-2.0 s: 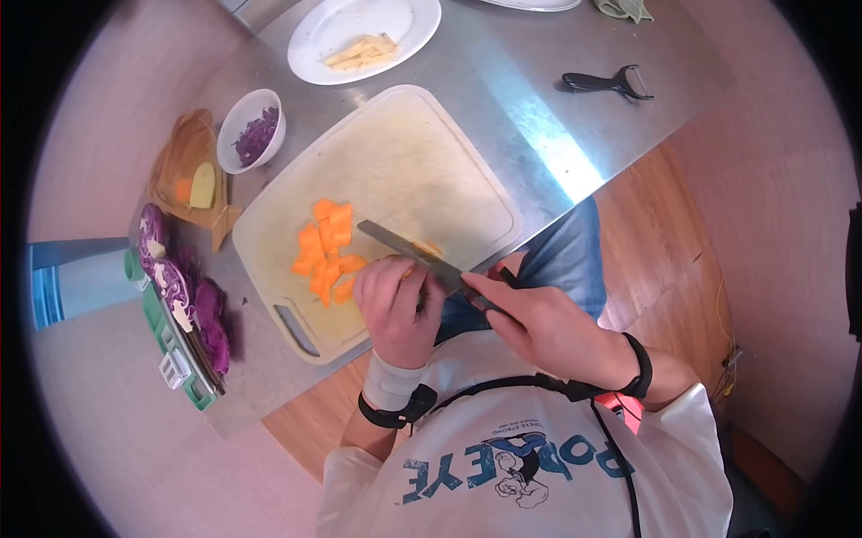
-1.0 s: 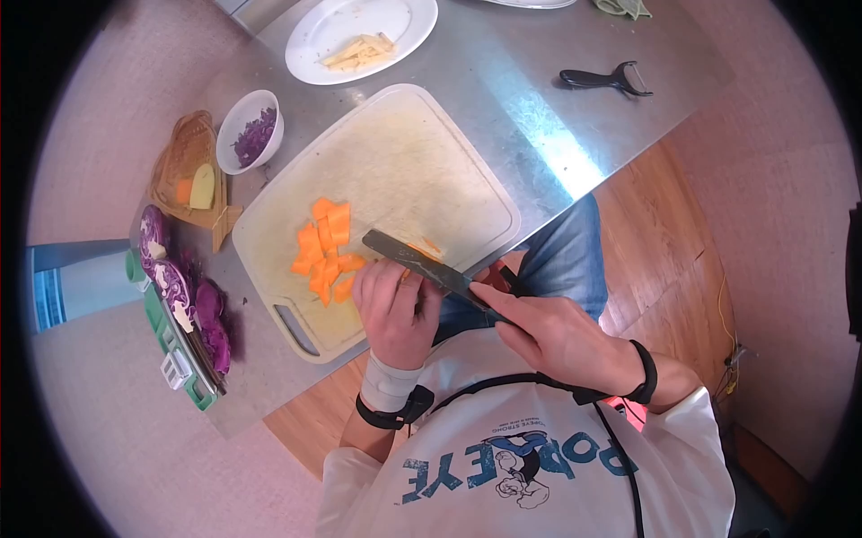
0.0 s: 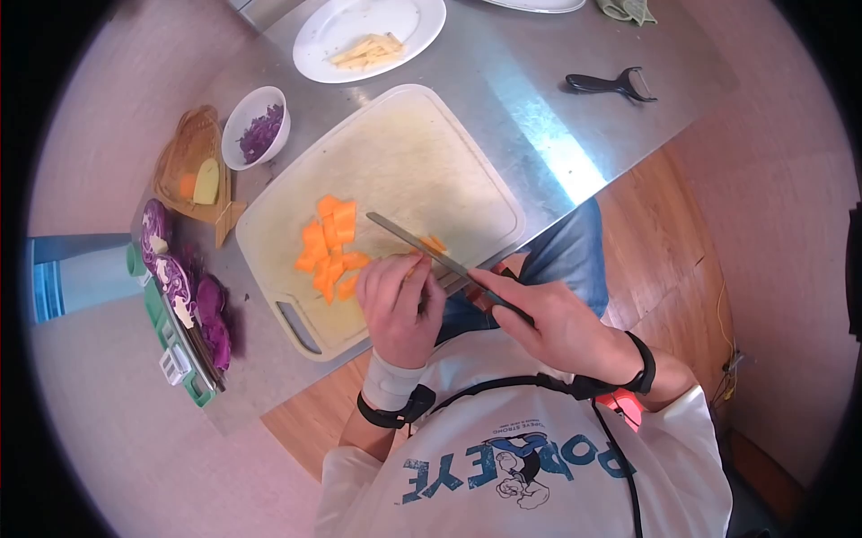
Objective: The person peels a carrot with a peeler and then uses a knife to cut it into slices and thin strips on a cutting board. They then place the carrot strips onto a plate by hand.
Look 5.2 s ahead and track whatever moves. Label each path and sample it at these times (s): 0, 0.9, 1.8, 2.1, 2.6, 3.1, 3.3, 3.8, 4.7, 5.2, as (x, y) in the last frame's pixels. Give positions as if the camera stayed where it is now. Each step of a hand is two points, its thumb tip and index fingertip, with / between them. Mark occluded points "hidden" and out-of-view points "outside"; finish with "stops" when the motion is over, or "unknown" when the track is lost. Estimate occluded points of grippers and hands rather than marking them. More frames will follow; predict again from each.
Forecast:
black kitchen knife: (447, 262) (452, 279) (446, 263) (447, 276) (452, 281) (452, 282) (449, 278) (443, 263) (452, 285) (455, 285)
right hand: (497, 312)/(478, 270) (503, 331)/(485, 286) (497, 315)/(478, 272) (502, 330)/(480, 286) (503, 335)/(482, 289) (504, 335)/(484, 288) (502, 330)/(481, 285) (494, 314)/(473, 273) (507, 340)/(482, 292) (508, 339)/(486, 292)

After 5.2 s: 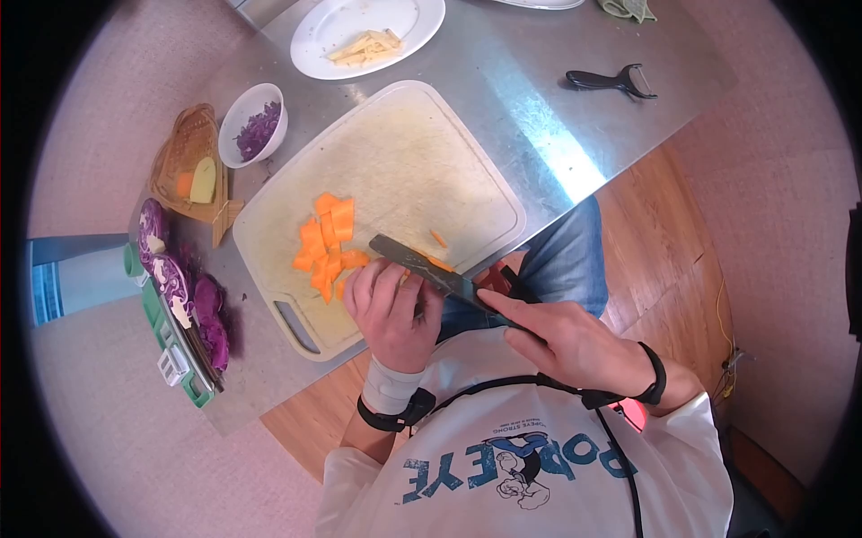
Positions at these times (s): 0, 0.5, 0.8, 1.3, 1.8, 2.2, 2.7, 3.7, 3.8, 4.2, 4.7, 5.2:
black kitchen knife: (455, 284) (445, 274) (457, 255) (450, 282) (454, 286) (440, 277) (450, 264) (455, 290) (454, 291) (444, 281) (447, 274) (454, 289)
carrot slice: hidden (404, 275) (417, 258) (412, 266) (406, 273) (402, 279) (416, 260) hidden hidden hidden hidden hidden
right hand: (509, 338)/(487, 290) (502, 326)/(479, 287) (506, 309)/(485, 266) (502, 336)/(481, 290) (507, 340)/(486, 294) (497, 331)/(476, 286) (501, 317)/(481, 270) (508, 344)/(486, 297) (509, 345)/(486, 297) (500, 335)/(479, 292) (501, 325)/(482, 281) (503, 346)/(484, 300)

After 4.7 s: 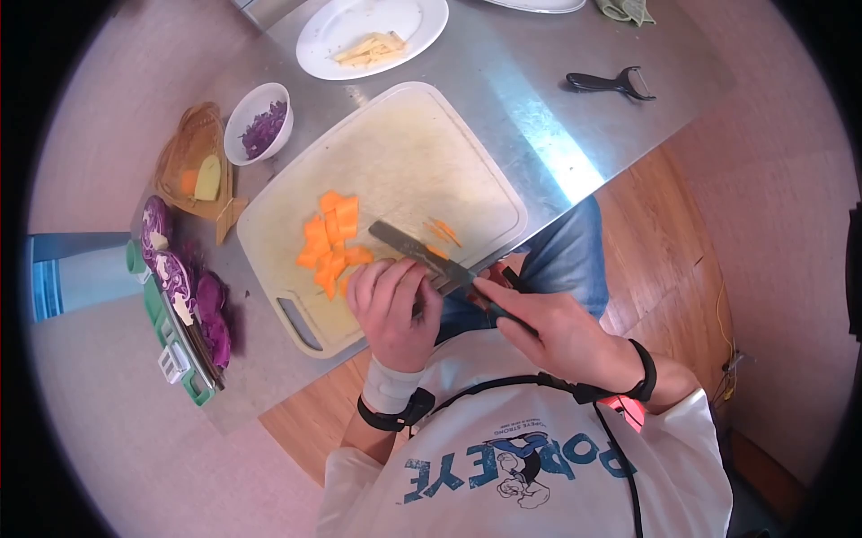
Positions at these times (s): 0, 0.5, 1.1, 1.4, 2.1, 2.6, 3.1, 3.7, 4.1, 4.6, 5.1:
black kitchen knife: (450, 270) (456, 285) (459, 290) (459, 288) (459, 289) (457, 258) (458, 289) (459, 290) (450, 277) (454, 286) (459, 291)
right hand: (503, 321)/(484, 277) (505, 342)/(486, 296) (515, 346)/(489, 296) (515, 344)/(491, 295) (509, 338)/(487, 295) (502, 317)/(484, 271) (508, 343)/(488, 298) (512, 344)/(489, 298) (506, 328)/(481, 287) (506, 338)/(485, 294) (513, 344)/(490, 297)

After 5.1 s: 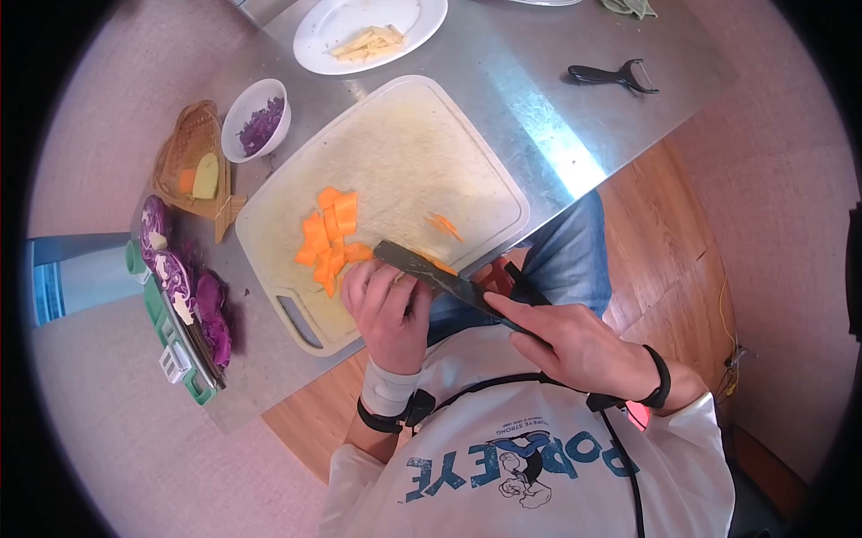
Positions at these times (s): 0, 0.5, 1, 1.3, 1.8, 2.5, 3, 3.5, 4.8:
black kitchen knife: (461, 288) (448, 279) (452, 278) (458, 286) (448, 281) (454, 284) (460, 289) (444, 275) (459, 289)
right hand: (516, 341)/(492, 293) (504, 331)/(479, 287) (507, 330)/(486, 285) (512, 340)/(490, 294) (504, 338)/(482, 291) (508, 336)/(487, 290) (515, 343)/(492, 297) (501, 328)/(479, 286) (515, 343)/(492, 298)

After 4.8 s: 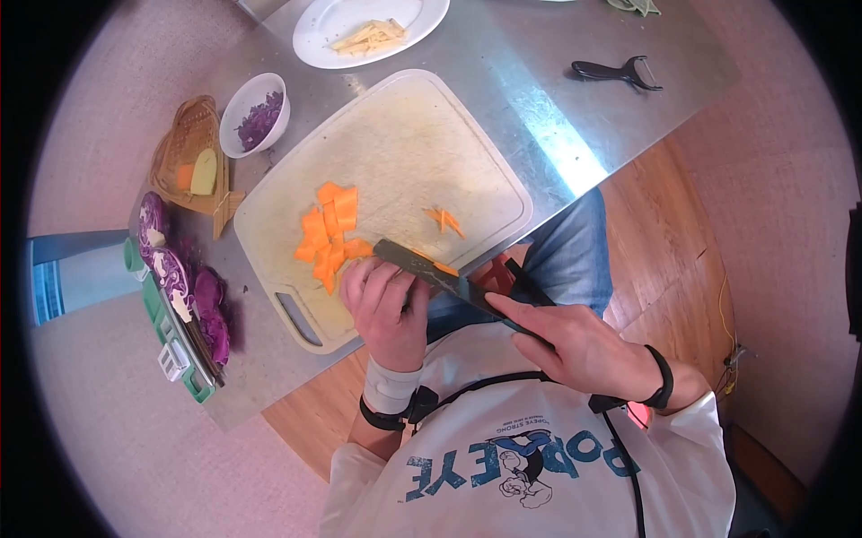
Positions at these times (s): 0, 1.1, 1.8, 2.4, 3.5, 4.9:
black kitchen knife: (461, 286) (454, 282) (443, 277) (447, 275) (448, 280) (463, 287)
right hand: (517, 342)/(494, 295) (515, 336)/(488, 289) (505, 332)/(480, 286) (505, 326)/(483, 280) (503, 331)/(480, 287) (524, 341)/(496, 293)

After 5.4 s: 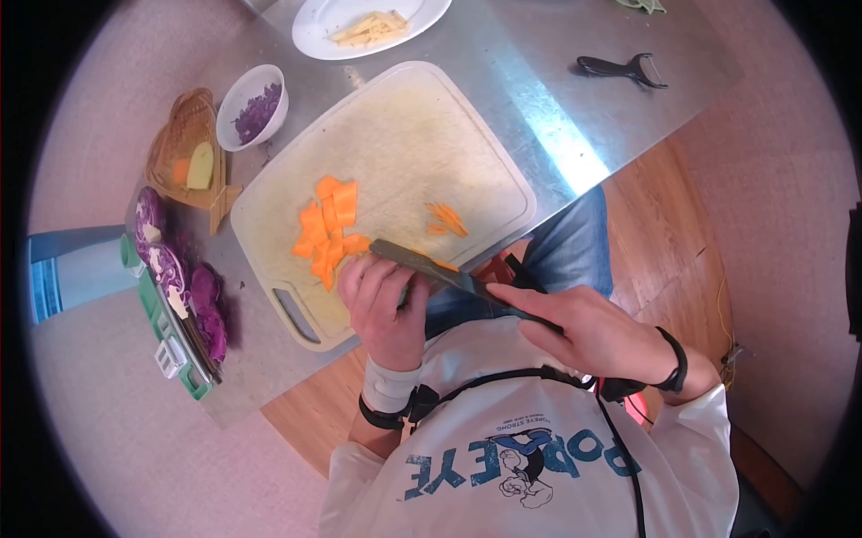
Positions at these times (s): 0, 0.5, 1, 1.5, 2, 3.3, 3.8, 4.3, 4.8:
black kitchen knife: (461, 280) (444, 265) (454, 263) (460, 274) (455, 272) (459, 255) (469, 267) (466, 262) (481, 239)
carrot slice: hidden (423, 253) (431, 247) (434, 254) (429, 252) (431, 247) (434, 248) (430, 245) (431, 228)
left hand: (418, 277)/(410, 268) (419, 270)/(414, 263) (423, 264)/(416, 258) (421, 269)/(414, 259) (422, 268)/(414, 264) (428, 254)/(421, 247) (424, 260)/(423, 253) (421, 264)/(419, 255) (421, 243)/(418, 234)
right hand: (525, 332)/(495, 286) (507, 314)/(478, 272) (515, 314)/(491, 270) (520, 322)/(494, 280) (511, 322)/(488, 281) (519, 308)/(490, 267) (527, 311)/(500, 274) (528, 303)/(497, 268) (541, 298)/(511, 255)

